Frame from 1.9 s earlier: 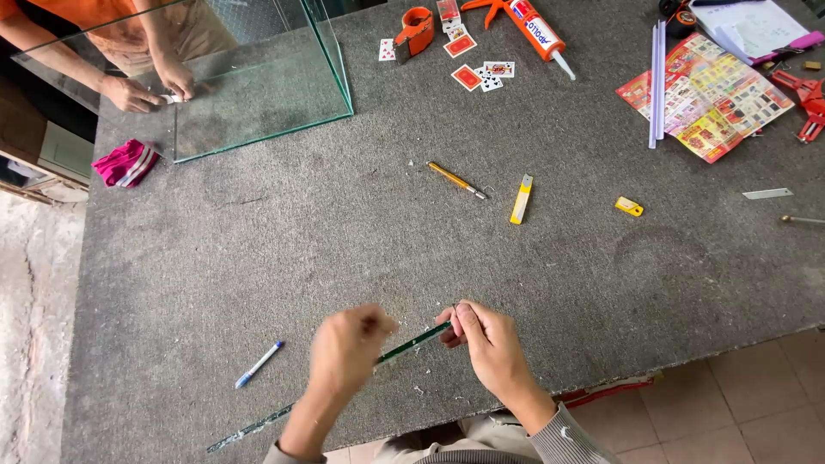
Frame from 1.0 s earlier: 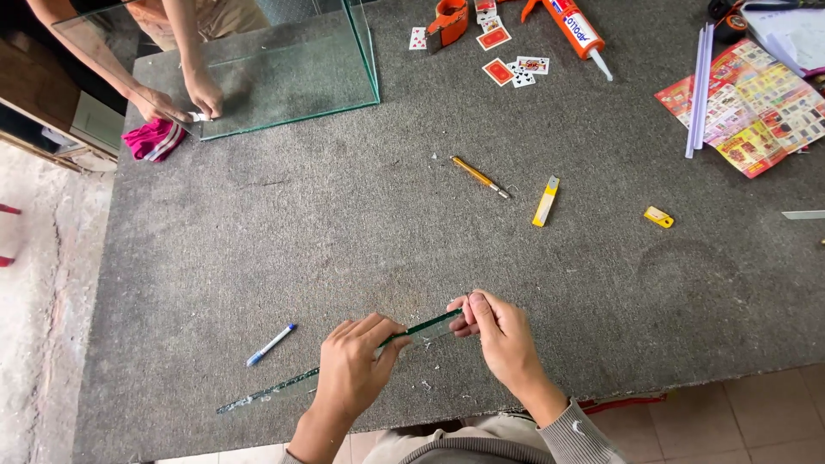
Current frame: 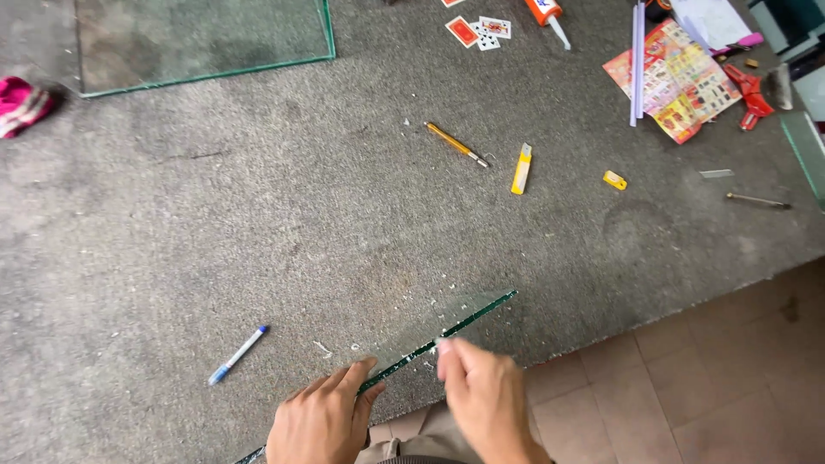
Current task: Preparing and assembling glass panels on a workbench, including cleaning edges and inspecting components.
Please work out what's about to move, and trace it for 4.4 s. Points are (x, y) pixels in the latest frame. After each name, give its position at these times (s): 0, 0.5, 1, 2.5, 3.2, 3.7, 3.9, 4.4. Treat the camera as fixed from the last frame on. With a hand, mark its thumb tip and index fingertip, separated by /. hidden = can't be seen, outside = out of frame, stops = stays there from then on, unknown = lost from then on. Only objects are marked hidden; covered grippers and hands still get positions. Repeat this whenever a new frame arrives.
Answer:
clear glass panel with green edges: (371, 378) (366, 372) (354, 356) (367, 371) (368, 372) (403, 366) (411, 370) (405, 366)
small metal scraper blade: (440, 343) (442, 330) (472, 306) (441, 331) (457, 327) (517, 289) (521, 293) (520, 299)
left hand: (381, 388)/(369, 361) (376, 379)/(367, 356) (368, 360)/(352, 345) (377, 375)/(362, 363) (379, 380)/(363, 368) (461, 335)/(442, 344) (449, 321)/(449, 333) (444, 324)/(447, 314)
right hand: (444, 347)/(446, 381) (447, 334)/(446, 371) (477, 313)/(456, 330) (451, 337)/(446, 350) (463, 336)/(460, 355) (527, 296)/(514, 294) (530, 300)/(516, 297) (531, 304)/(516, 315)

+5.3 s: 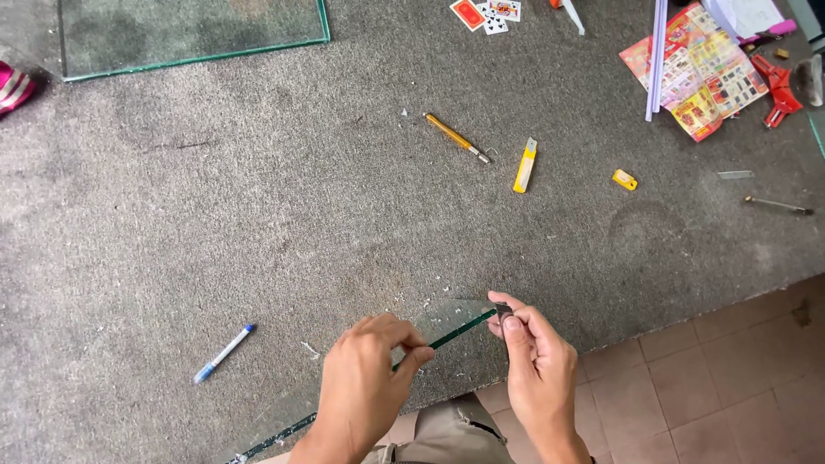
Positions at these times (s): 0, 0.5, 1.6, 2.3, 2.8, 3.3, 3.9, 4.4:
clear glass panel with green edges: (361, 378) (354, 381) (337, 394) (338, 391) (334, 392) stops
small metal scraper blade: (503, 312) (503, 313) (401, 371) (366, 388) (382, 373) (370, 380) (364, 384) (392, 373)
left hand: (428, 350)/(418, 360) (302, 379)/(286, 378) (276, 456)/(280, 431) (260, 457)/(269, 432) stops
right hand: (513, 318)/(498, 334) (510, 321)/(497, 337) (404, 376)/(405, 384) (370, 401)/(368, 404) (388, 383)/(381, 390) (373, 388)/(368, 401) (368, 391)/(364, 389) (395, 386)/(390, 389)

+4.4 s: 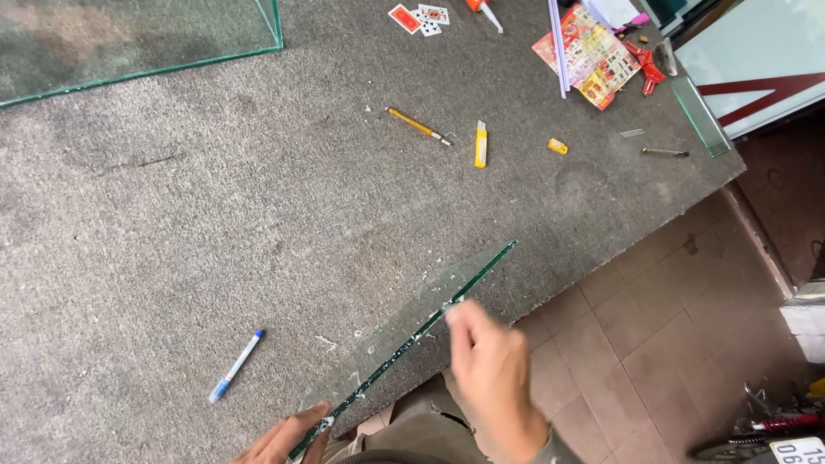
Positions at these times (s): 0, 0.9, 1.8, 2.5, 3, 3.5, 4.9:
clear glass panel with green edges: (382, 356) (380, 327) (381, 326) (386, 333) (385, 333) (399, 335) (437, 317)
small metal scraper blade: (450, 308) (465, 263) (462, 274) (464, 272) (464, 272) (492, 253) (488, 242)
left hand: (329, 428)/(331, 401) (307, 389)/(297, 384) (309, 391)/(301, 384) (314, 397)/(307, 386) (314, 399)/(309, 386) (314, 398)/(311, 395) (401, 240)/(404, 245)
right hand: (458, 315)/(450, 323) (464, 272)/(466, 265) (476, 279)/(468, 289) (475, 272)/(473, 289) (473, 277)/(470, 289) (505, 251)/(498, 254) (498, 245)/(488, 247)

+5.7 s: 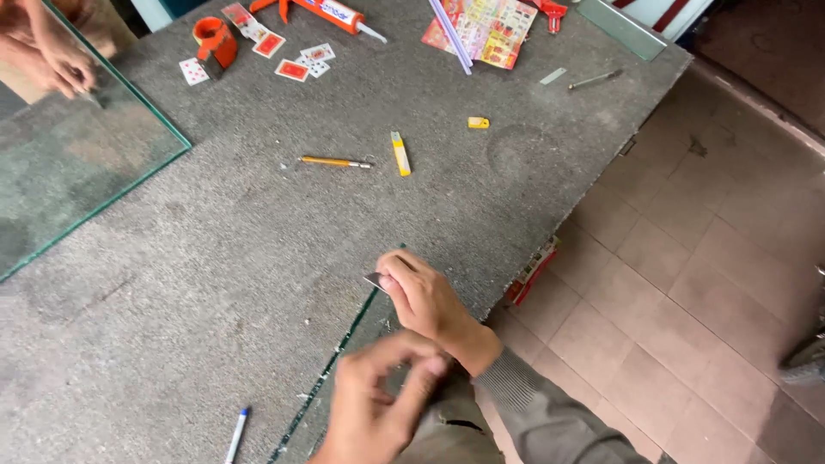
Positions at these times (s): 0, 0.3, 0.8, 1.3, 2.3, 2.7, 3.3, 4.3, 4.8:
clear glass panel with green edges: (346, 363) (348, 372) (337, 376) (338, 369) (363, 395) (366, 393) (384, 397) (382, 389) (380, 387)
small metal scraper blade: (374, 280) (384, 280) (379, 281) (380, 283) (442, 331) (443, 360) (431, 360) (465, 335) (466, 339)
left hand: (443, 359)/(441, 365) (341, 337)/(349, 335) (422, 428)/(400, 461) (364, 335)/(351, 348) (363, 451)/(357, 413) (369, 450)/(365, 411) outside/(376, 415) (447, 414)/(429, 364) (436, 401)/(441, 377)
right hand: (387, 277)/(379, 278) (393, 281)/(386, 281) (390, 280)/(386, 287) (389, 283)/(385, 284) (452, 329)/(448, 326) (452, 351)/(452, 349) (442, 361)/(442, 357) (467, 341)/(478, 330) (468, 343)/(472, 334)

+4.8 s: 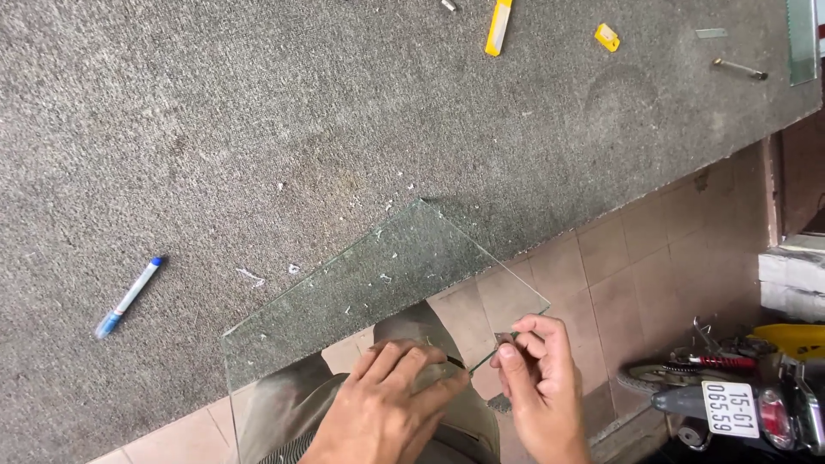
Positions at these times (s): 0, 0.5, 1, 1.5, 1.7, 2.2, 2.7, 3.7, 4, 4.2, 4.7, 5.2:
clear glass panel with green edges: (374, 345) (365, 347) (360, 346) (361, 344) (360, 343) (359, 344) (358, 343) (358, 343) (358, 342) (357, 341) (367, 348) (377, 341)
small metal scraper blade: (504, 339) (477, 367) (480, 371) (482, 365) (482, 366) (458, 389) (475, 373) (435, 407) (463, 378) (455, 386) (556, 329) (587, 317)
left hand: (444, 401)/(465, 381) (413, 440)/(426, 369) (418, 439)/(417, 351) (412, 437)/(415, 349) (413, 439)/(415, 350) (413, 438)/(415, 350) (410, 438)/(413, 348) (406, 434)/(413, 347) (406, 431)/(413, 345) (405, 432)/(411, 345) (406, 434)/(438, 357) (456, 377)/(482, 322)
right hand: (508, 347)/(514, 336) (490, 369)/(492, 370) (493, 378)/(492, 389) (495, 371)/(490, 383) (494, 374)/(488, 385) (469, 395)/(476, 408) (482, 378)/(488, 402) (441, 414)/(445, 420) (477, 391)/(476, 393) (466, 395)/(464, 403) (561, 338)/(557, 331) (589, 323)/(588, 310)

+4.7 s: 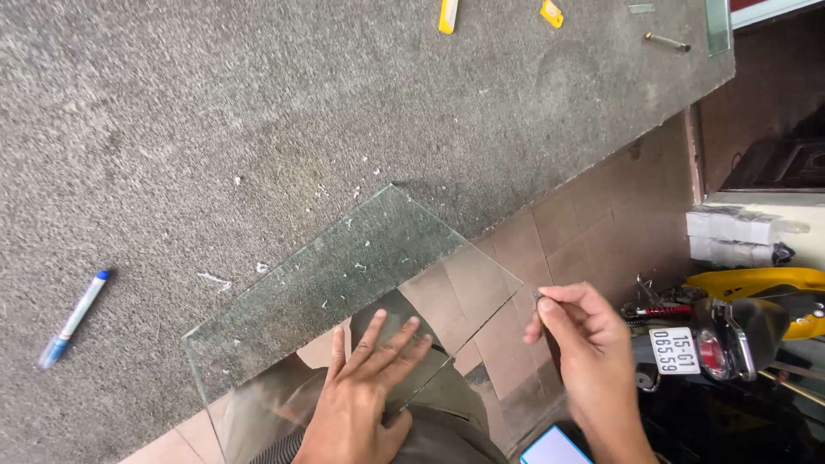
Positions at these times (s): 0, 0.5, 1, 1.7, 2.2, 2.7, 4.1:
clear glass panel with green edges: (355, 339) (369, 330) (377, 322) (419, 318) (459, 329) (412, 278) (413, 271)
small metal scraper blade: (538, 296) (565, 282) (572, 273) (571, 284) (571, 285) (553, 213) (534, 195)
left hand: (403, 418)/(428, 338) (452, 354)/(472, 298) (487, 326)/(473, 295) (533, 262)/(526, 243) (532, 196)/(541, 207) (464, 239)/(455, 196) (468, 235)/(462, 201)
right hand: (543, 304)/(539, 298) (566, 287)/(565, 275) (574, 277)/(573, 265) (569, 287)/(572, 277) (570, 290)/(571, 278) (559, 222)/(550, 204) (535, 211)/(535, 209)

